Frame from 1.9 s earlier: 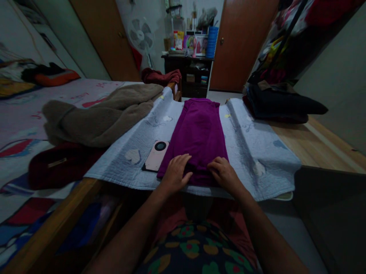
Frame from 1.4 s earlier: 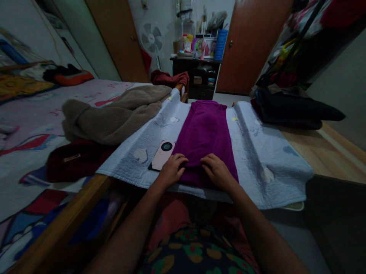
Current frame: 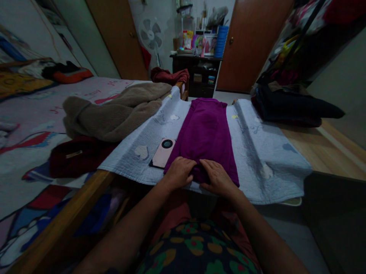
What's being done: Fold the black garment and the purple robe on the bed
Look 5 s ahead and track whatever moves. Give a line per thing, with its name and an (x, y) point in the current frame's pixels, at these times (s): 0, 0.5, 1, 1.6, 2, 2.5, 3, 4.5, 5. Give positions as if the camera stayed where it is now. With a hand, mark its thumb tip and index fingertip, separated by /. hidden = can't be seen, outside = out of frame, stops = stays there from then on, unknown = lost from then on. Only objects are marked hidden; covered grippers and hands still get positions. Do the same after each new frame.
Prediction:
purple zippered robe: (204, 138) (204, 137) (204, 138) (204, 139) (204, 138) (204, 137) (204, 135) (204, 130) (218, 108)
left hand: (192, 176)/(197, 167) (194, 180)/(197, 166) (191, 175)/(198, 169) (193, 175)/(198, 169) (191, 172)/(197, 166) (192, 170)/(198, 164) (192, 168)/(197, 159) (206, 128)/(212, 127) unknown
right hand: (203, 183)/(199, 161) (205, 174)/(199, 162) (205, 177)/(198, 163) (202, 180)/(199, 162) (206, 169)/(199, 157) (204, 166)/(198, 156) (204, 162)/(197, 157) (215, 147)/(204, 142) (221, 101)/(218, 99)

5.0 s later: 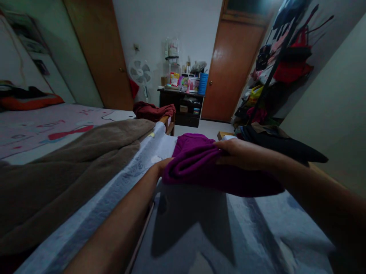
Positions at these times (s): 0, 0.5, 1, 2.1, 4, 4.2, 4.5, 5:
purple zippered robe: (213, 169) (202, 149) (195, 146) (195, 146) (203, 143) (207, 150) (212, 184) (206, 222)
right hand: (216, 161)/(211, 156) (206, 126)/(204, 125) (197, 123)/(196, 124) (194, 140)/(194, 138) (222, 140)/(219, 139) (230, 148)/(224, 146) (242, 178)/(235, 173) (245, 224)/(235, 212)

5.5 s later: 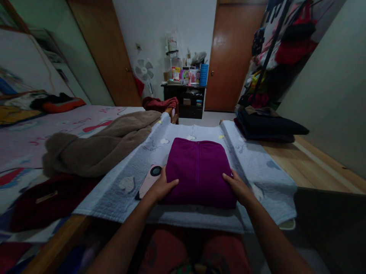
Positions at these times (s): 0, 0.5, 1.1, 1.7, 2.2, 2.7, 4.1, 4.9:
left hand: (179, 179)/(171, 164) (215, 174)/(215, 165) (208, 172)/(203, 163) stops
right hand: (223, 172)/(222, 167) (231, 182)/(232, 185) (225, 183)/(225, 181) (225, 190)/(222, 189) (231, 186)/(228, 187) (234, 181)/(234, 185) (243, 178)/(243, 177) (203, 155)/(204, 157)

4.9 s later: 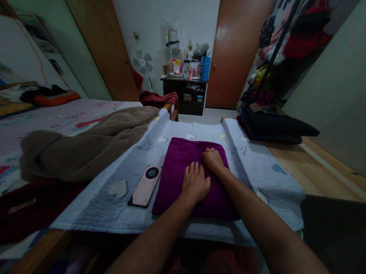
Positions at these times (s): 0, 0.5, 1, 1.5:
left hand: (209, 177)/(202, 165) (210, 177)/(203, 166) (205, 158)/(204, 149) (194, 153)/(190, 144)
right hand: (204, 156)/(204, 159) (242, 156)/(243, 161) (213, 156)/(210, 149) unknown

